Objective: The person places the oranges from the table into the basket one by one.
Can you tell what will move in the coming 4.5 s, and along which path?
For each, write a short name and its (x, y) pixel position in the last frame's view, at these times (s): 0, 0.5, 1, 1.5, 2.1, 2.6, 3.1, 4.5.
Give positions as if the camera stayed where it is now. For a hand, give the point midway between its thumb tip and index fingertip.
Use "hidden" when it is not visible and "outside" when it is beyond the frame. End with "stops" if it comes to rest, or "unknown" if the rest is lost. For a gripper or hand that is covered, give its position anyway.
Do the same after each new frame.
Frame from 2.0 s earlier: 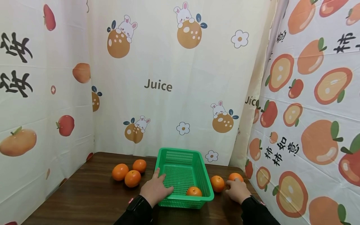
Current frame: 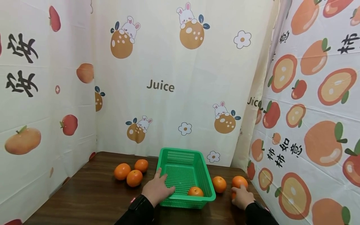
orange: (237, 196) (237, 197) (237, 198) (236, 199) (234, 201) hidden hidden (230, 192)
right hand: (233, 197) (233, 200) (232, 200) (231, 201) (229, 208) (230, 209) (229, 207) (225, 197)

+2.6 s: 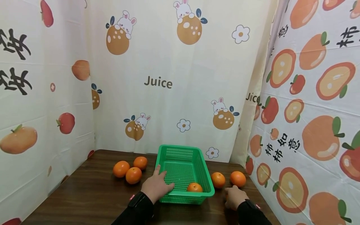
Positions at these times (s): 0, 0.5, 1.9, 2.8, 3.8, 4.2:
orange: hidden hidden (229, 188) (225, 183) (223, 181) (221, 180)
right hand: (228, 204) (228, 203) (224, 193) (219, 187) (216, 183) (215, 182)

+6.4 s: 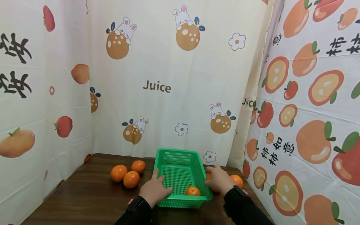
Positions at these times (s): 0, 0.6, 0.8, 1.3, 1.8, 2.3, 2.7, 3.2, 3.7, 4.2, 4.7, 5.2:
orange: (213, 178) (209, 179) (208, 179) (206, 179) (205, 178) (203, 179) (202, 179) (198, 181) (196, 182) (191, 184) (188, 184) (187, 185)
right hand: (206, 180) (203, 182) (202, 182) (200, 183) (199, 182) (196, 183) (194, 182) (191, 185) (188, 186) (184, 187) (180, 187) (179, 188)

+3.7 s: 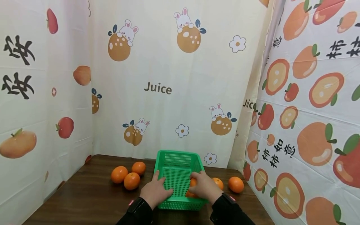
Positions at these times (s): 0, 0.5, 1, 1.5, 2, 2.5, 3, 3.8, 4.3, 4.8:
orange: (197, 184) (192, 186) (189, 186) (188, 187) (185, 187) (183, 188) (182, 188) (181, 190) (180, 192) hidden
right hand: (189, 187) (184, 189) (181, 189) (180, 190) (176, 189) (174, 190) (173, 190) (172, 191) (171, 192) (170, 193)

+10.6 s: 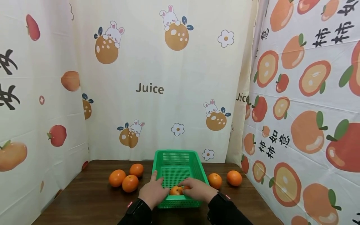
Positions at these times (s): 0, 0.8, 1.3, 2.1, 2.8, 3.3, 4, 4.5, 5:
right hand: (180, 192) (186, 187) (190, 184) (207, 171) (217, 170) (221, 171) (222, 172) (227, 172) (231, 180)

